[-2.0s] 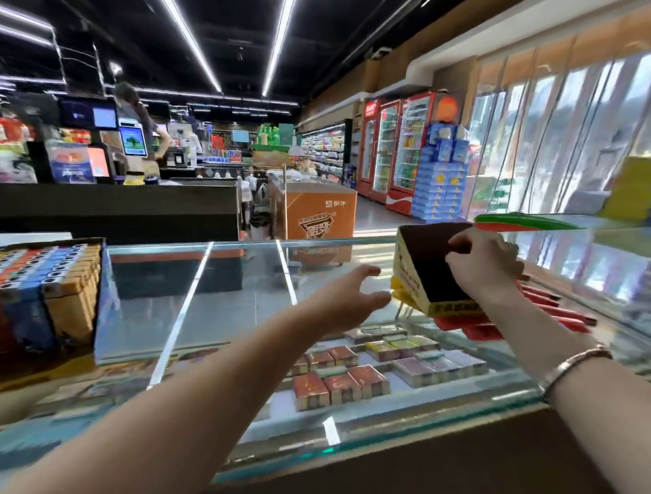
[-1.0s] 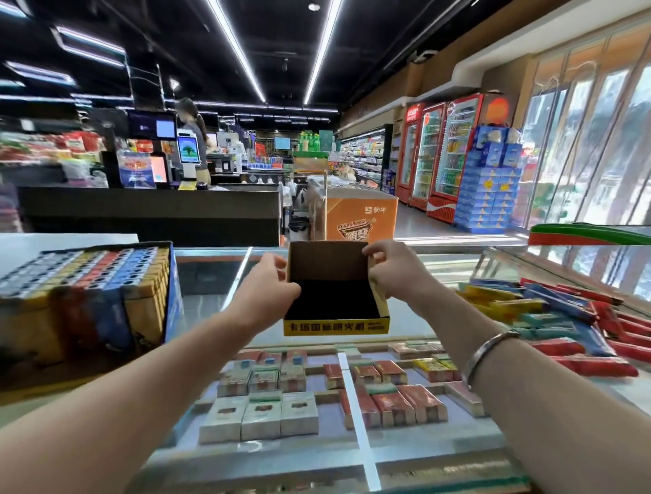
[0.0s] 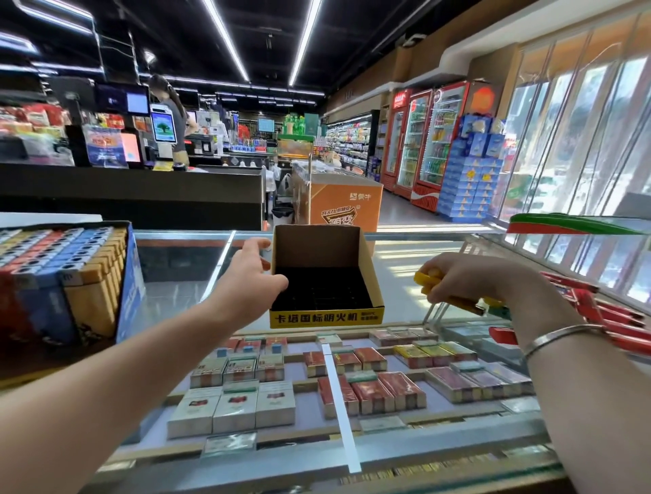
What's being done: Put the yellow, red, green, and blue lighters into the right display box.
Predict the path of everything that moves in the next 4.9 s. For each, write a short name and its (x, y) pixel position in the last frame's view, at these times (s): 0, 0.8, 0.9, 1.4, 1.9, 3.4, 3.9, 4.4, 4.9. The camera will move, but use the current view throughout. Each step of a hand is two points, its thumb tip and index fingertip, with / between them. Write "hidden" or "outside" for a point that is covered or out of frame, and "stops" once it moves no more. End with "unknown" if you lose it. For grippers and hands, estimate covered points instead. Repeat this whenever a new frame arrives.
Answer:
yellow cardboard display box: (324, 280) (315, 293) (314, 293) (303, 294) stops
yellow lighter: hidden hidden hidden (311, 227) (277, 258) (275, 240) (271, 249) (267, 258) (264, 267)
yellow lighter: hidden hidden hidden hidden hidden hidden (327, 243) (315, 230) (269, 238)
yellow lighter: hidden hidden hidden hidden hidden hidden (351, 274) (338, 282) (384, 258)
left hand: (285, 276)/(274, 238) (276, 284)/(284, 247) (282, 269)/(283, 240) (301, 228)/(310, 212) (280, 236)/(287, 229) (271, 240)/(285, 220) (308, 249)/(320, 200) (308, 227)/(314, 212) (262, 210)/(264, 194)
right hand: (424, 302)/(416, 278) (398, 259)/(389, 249) (392, 227)/(386, 217) (321, 226)/(322, 225) (331, 226)/(332, 228) (333, 197)/(332, 211) (310, 205)/(310, 216) (305, 208)/(294, 239) (356, 207)/(351, 205)

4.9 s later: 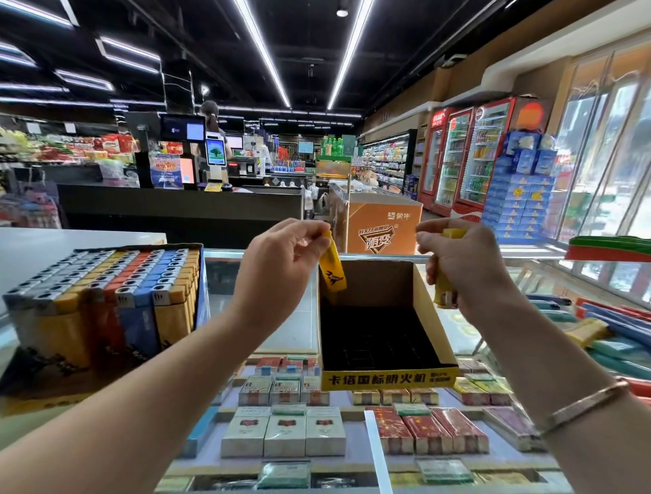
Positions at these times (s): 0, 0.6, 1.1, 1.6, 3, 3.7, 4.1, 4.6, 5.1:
yellow lighter: (332, 264) (329, 289) (329, 288) (330, 284) (395, 303) stops
yellow lighter: (445, 275) (429, 260) (427, 262) (448, 273) (340, 271) (331, 290) (328, 291) (327, 288) hidden
yellow lighter: (448, 287) (452, 315) (453, 318) (457, 284) (422, 277) (417, 293) (418, 293) (425, 273) (407, 250)
left hand: (327, 237)/(328, 220) (332, 259)/(336, 246) (336, 264)/(341, 261) (336, 278)/(343, 254) (363, 248)/(346, 238) (356, 280)/(342, 262) (335, 274)/(338, 266) (336, 280)/(341, 258) (396, 286)/(419, 256)
right hand: (417, 234)/(412, 231) (408, 269)/(396, 258) (415, 275)/(396, 258) (431, 219)/(427, 233) (411, 245)/(409, 226) (404, 256)/(388, 246) (404, 256)/(388, 248) (414, 226)/(403, 219) (403, 216)/(393, 226)

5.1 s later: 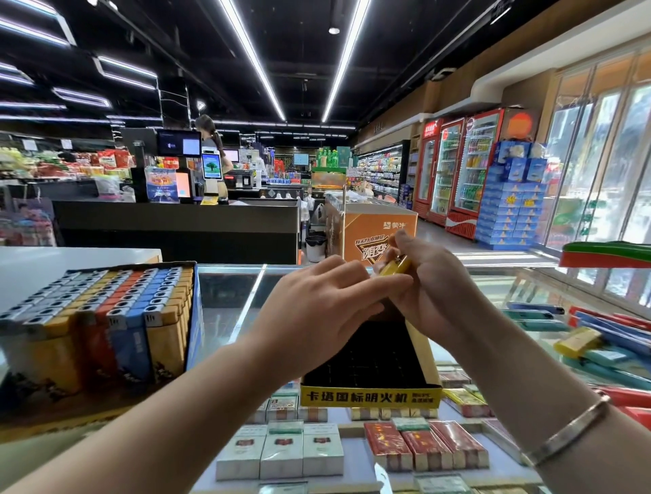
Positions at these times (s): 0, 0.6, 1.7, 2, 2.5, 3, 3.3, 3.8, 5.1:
yellow cardboard display box: (370, 348) (370, 348) (366, 342) (365, 342) (374, 340) (396, 343) (419, 350) (434, 359) (403, 353)
yellow lighter: (395, 268) (352, 266) (319, 311) (315, 310) (371, 327) stops
green lighter: hidden hidden hidden hidden hidden hidden hidden (572, 362) (462, 318)
left hand: (387, 301)/(409, 271) (378, 276)/(356, 263) (333, 292)/(341, 276) (332, 296)/(331, 291) (337, 309)/(327, 267) (359, 331)/(367, 299) (378, 332)/(375, 289) (391, 340)/(371, 284) (338, 346)/(357, 270)
right hand: (394, 230)/(385, 241) (382, 226)/(347, 263) (371, 296)/(372, 278) (379, 304)/(374, 279) (410, 305)/(381, 278) (432, 279)/(427, 269) (585, 350)/(561, 340) (629, 429)/(551, 361) (460, 357)/(463, 347)

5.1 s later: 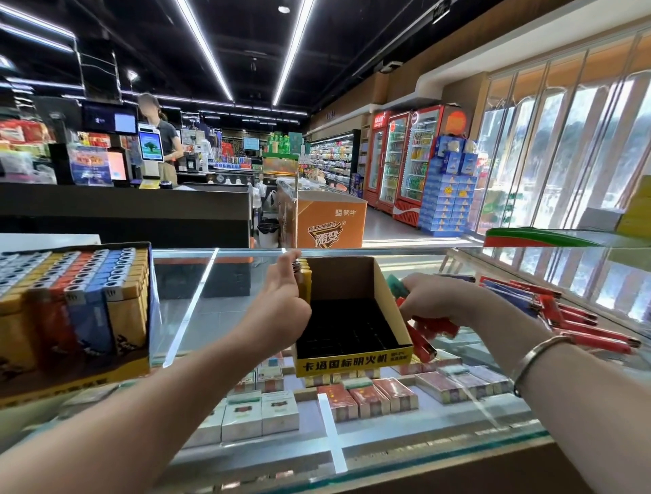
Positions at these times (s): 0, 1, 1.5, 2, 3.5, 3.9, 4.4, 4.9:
yellow cardboard display box: (348, 317) (336, 316) stops
red lighter: (432, 326) (306, 235) (298, 262) (290, 296) (291, 289) stops
red lighter: (419, 345) (350, 275) (351, 279) (354, 286) (335, 250) (305, 261) (292, 307) (287, 302)
green lighter: (397, 287) (351, 221) (362, 222) (359, 232) (339, 264) (364, 222) (350, 236) (349, 237)
left hand: (293, 315)/(309, 248) (309, 242)/(293, 212) (293, 244)/(295, 230) (301, 278)/(305, 266) (322, 246)/(328, 234) (296, 236)/(309, 223) (308, 276)/(312, 278) (306, 285)/(309, 280)
right hand: (395, 319)/(398, 312) (323, 234)/(327, 228) (340, 228)/(340, 230) (341, 234)/(338, 240) (332, 221)/(318, 248) (347, 215)/(340, 230) (336, 230)/(333, 244) (335, 231)/(332, 245)

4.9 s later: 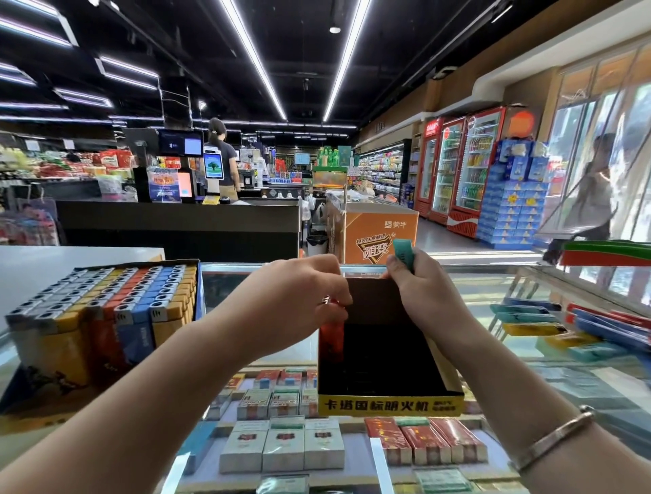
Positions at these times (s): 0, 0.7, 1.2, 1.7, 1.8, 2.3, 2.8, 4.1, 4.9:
red lighter: (336, 324) (336, 324) (336, 324) (336, 324) (336, 324) hidden hidden (350, 303) (374, 304)
red lighter: (332, 329) (332, 331) (332, 331) (332, 331) (332, 331) (332, 331) (332, 331) (360, 304) (386, 322)
green lighter: (403, 256) (406, 258) (372, 294) (343, 253) (343, 259) (354, 295) (351, 301) hidden (353, 305)
left hand: (353, 311)/(357, 305) (359, 296)/(343, 304) (377, 304)/(385, 282) (332, 246)/(330, 222) (335, 252)/(332, 230) (361, 273)/(366, 267) (363, 272)/(361, 277) (325, 302)/(332, 300) (348, 311)/(346, 297)
right hand: (386, 249)/(382, 264) (389, 245)/(398, 242) (369, 264)/(365, 269) (408, 246)/(405, 248) (405, 265)/(400, 260) (393, 287)/(388, 280) (392, 284)/(386, 278) (353, 266)/(355, 257) (379, 286)/(367, 280)

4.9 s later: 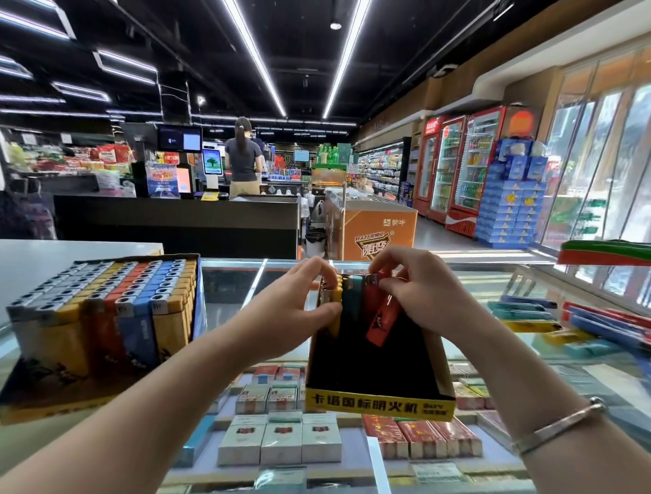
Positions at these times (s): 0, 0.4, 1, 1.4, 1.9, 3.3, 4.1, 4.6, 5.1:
yellow cardboard display box: (378, 350) (378, 352) (377, 350) (380, 350) (378, 349) (378, 349) (379, 349) (402, 344) (427, 330)
red lighter: (384, 318) (387, 319) (383, 318) (398, 304) (389, 310) (372, 307) (378, 304) stops
left hand: (347, 306)/(345, 293) (344, 307)/(343, 292) (345, 306)/(344, 291) (344, 307)/(341, 293) (344, 307)/(341, 293) (348, 314)/(342, 292) (347, 320)/(341, 263) (363, 315)/(363, 292) (389, 310)/(381, 281)
right hand: (377, 282)/(366, 276) (376, 280)/(381, 282) (374, 281)/(379, 284) (385, 270)/(386, 262) (355, 301)/(384, 281) (371, 289)/(369, 279) (385, 265)/(381, 260) (533, 313)/(519, 294) (547, 338)/(504, 289)

